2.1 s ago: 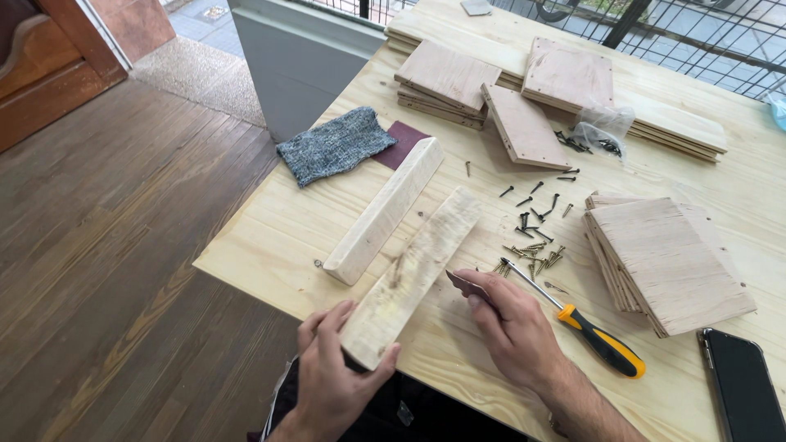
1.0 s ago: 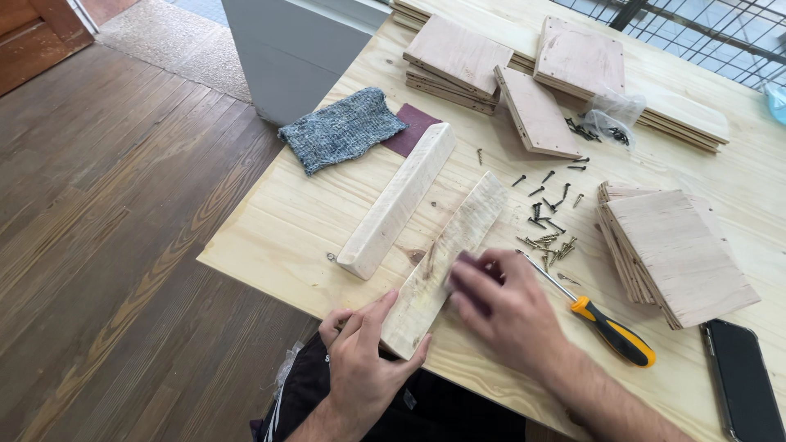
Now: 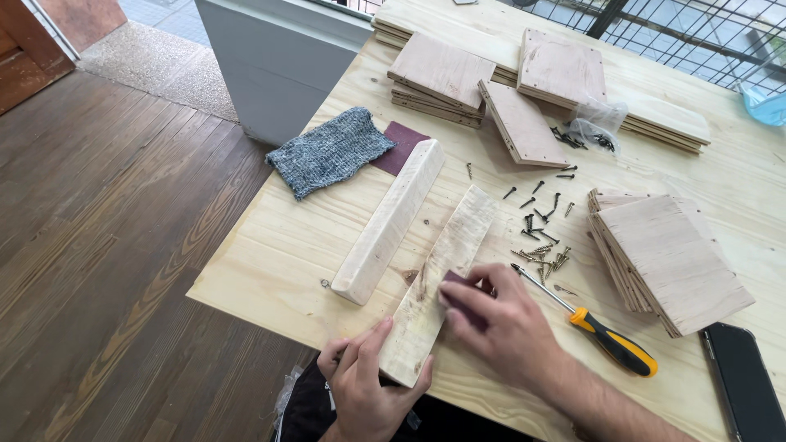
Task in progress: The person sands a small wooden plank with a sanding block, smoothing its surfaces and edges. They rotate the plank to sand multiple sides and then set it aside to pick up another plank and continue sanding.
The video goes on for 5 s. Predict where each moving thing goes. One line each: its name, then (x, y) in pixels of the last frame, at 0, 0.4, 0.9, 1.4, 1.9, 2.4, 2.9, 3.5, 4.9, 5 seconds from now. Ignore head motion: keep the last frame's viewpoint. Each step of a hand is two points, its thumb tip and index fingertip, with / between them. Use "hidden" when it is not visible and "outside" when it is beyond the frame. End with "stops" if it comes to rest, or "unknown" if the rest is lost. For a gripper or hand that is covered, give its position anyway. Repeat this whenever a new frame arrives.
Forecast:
pale wooden plank with brown streak and holes: (438, 285) (438, 283) (436, 281) (434, 285) (433, 288) (432, 286) (439, 287) (442, 294) (443, 297) (442, 301)
small maroon sandpaper piece: (464, 297) (459, 311) (460, 286) (452, 296) (461, 245) (468, 229) (458, 268) (455, 275) (449, 304) (444, 315)
right hand: (451, 308)/(449, 279) (444, 325)/(441, 294) (446, 300)/(443, 271) (437, 318)/(431, 288) (447, 266)/(439, 242) (455, 247)/(450, 226) (440, 290)/(438, 257) (437, 303)/(432, 273) (430, 330)/(424, 296) (429, 334)/(420, 303)

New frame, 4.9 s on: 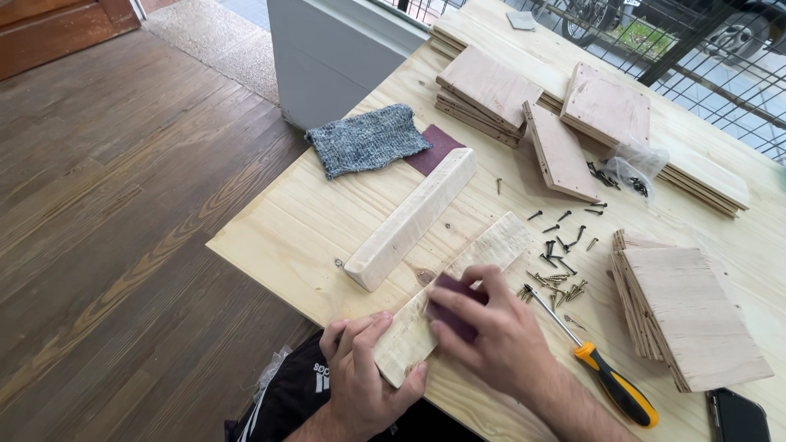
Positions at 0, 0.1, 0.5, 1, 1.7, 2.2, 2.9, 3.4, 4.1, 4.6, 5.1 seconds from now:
small maroon sandpaper piece: (457, 306) (450, 315) (456, 302) (464, 292) (466, 289) (447, 330) (448, 337) (474, 296) (470, 296) (469, 300) (457, 326)
right hand: (433, 327)/(433, 293) (431, 331)/(428, 298) (435, 320)/(434, 289) (442, 314)/(441, 282) (441, 308)/(440, 282) (431, 344)/(426, 312) (432, 355)/(427, 322) (448, 324)/(445, 297) (445, 322)/(441, 296) (448, 321)/(444, 294) (438, 345)/(433, 316)

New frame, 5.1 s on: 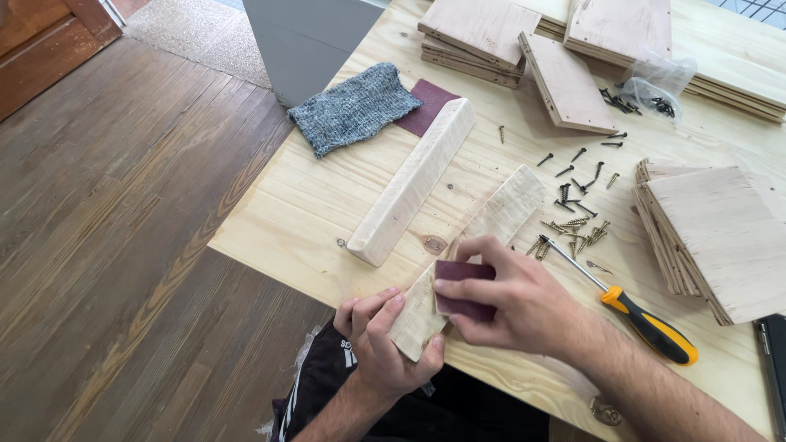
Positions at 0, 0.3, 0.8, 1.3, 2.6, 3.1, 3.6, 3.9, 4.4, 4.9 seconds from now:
small maroon sandpaper piece: (464, 290) (464, 293) (480, 255) (479, 260) (467, 280) (481, 254) (473, 270) (486, 250) (460, 293) (474, 262)
right hand: (448, 311)/(438, 283) (448, 310)/(439, 283) (463, 285)/(450, 259) (459, 284)/(448, 262) (463, 299)/(439, 280) (468, 278)/(453, 254) (462, 286)/(448, 261) (472, 270)/(458, 248) (462, 305)/(437, 290) (474, 288)/(450, 271)

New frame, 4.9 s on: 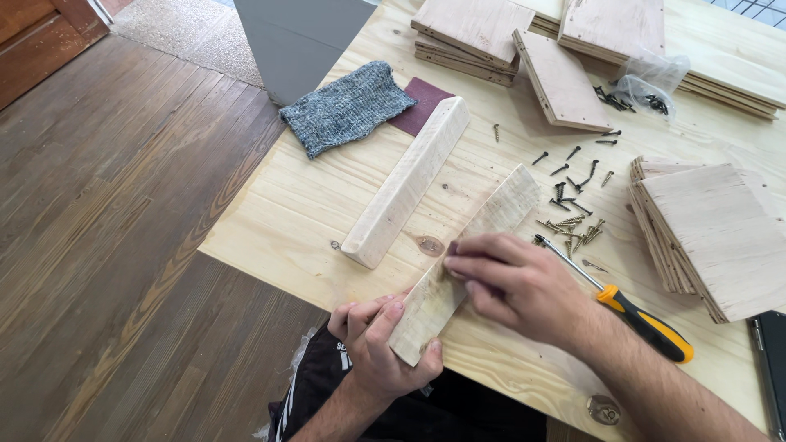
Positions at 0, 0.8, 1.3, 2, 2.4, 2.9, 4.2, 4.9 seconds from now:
pale wooden plank with brown streak and holes: (463, 263) (462, 261) (461, 263) (460, 263) (459, 263) (457, 261) (450, 251) (452, 250)
small maroon sandpaper piece: (468, 263) (457, 287) (460, 280) (454, 287) (464, 268) (447, 306) (431, 342) (432, 341)
left hand: (434, 339)/(397, 307) (434, 334)/(396, 302) (434, 337)/(397, 304) (432, 335)/(395, 302) (432, 338)/(393, 305) (445, 342)/(395, 300) (429, 328)/(392, 285) (431, 326)/(393, 285)
right hand: (469, 289)/(444, 272) (461, 302)/(437, 288) (462, 301)/(438, 289) (459, 301)/(433, 289) (463, 293)/(439, 279) (447, 320)/(425, 304) (436, 363)/(416, 341) (437, 361)/(417, 339)

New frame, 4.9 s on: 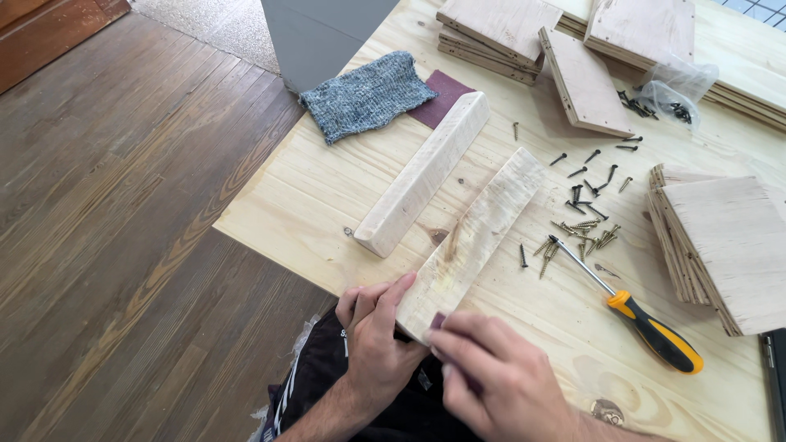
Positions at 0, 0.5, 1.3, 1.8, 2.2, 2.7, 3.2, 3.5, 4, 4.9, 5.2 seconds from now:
small maroon sandpaper piece: (446, 333) (459, 306) (436, 341) (453, 311) (440, 335) (449, 315) (439, 340) (436, 343) (444, 330) (463, 300) (459, 305)
right hand: (450, 352)/(431, 329) (453, 346)/(435, 321) (439, 365)/(422, 339) (454, 347)/(434, 322) (449, 359)/(427, 337) (454, 353)/(431, 329) (452, 365)/(429, 338) (450, 367)/(426, 340) (458, 355)/(434, 331) (468, 335)/(443, 310) (465, 342)/(439, 316)

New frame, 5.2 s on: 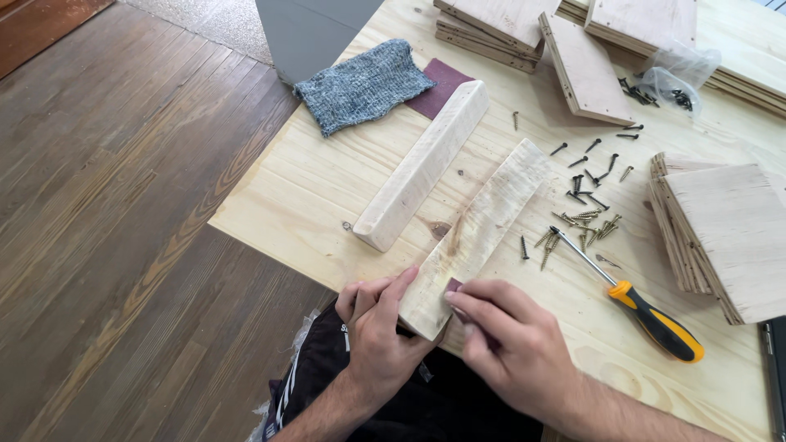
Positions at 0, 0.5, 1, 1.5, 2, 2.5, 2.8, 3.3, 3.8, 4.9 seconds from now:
pale wooden plank with brown streak and holes: (473, 238) (473, 238) (473, 237) (474, 237) (477, 237) (456, 262) (444, 250) (450, 267) (457, 275) (466, 279)
small maroon sandpaper piece: (461, 298) (443, 327) (448, 317) (451, 311) (436, 349) (476, 342) (473, 341) (490, 298) (495, 276) (491, 289)
left hand: (447, 312)/(410, 270) (442, 311)/(407, 268) (446, 311)/(412, 269) (445, 315)/(410, 271) (436, 316)/(411, 268) (426, 345)/(393, 306) (384, 336)/(393, 315) (424, 351)/(402, 300) (423, 356)/(409, 310) (413, 351)/(418, 308)
right hand: (467, 335)/(441, 309) (457, 350)/(432, 326) (461, 341)/(439, 314) (461, 343)/(437, 320) (451, 371)/(425, 349) (495, 379)/(462, 339) (480, 359)/(451, 328) (489, 303)/(469, 273) (491, 279)/(471, 259) (505, 292)/(480, 266)

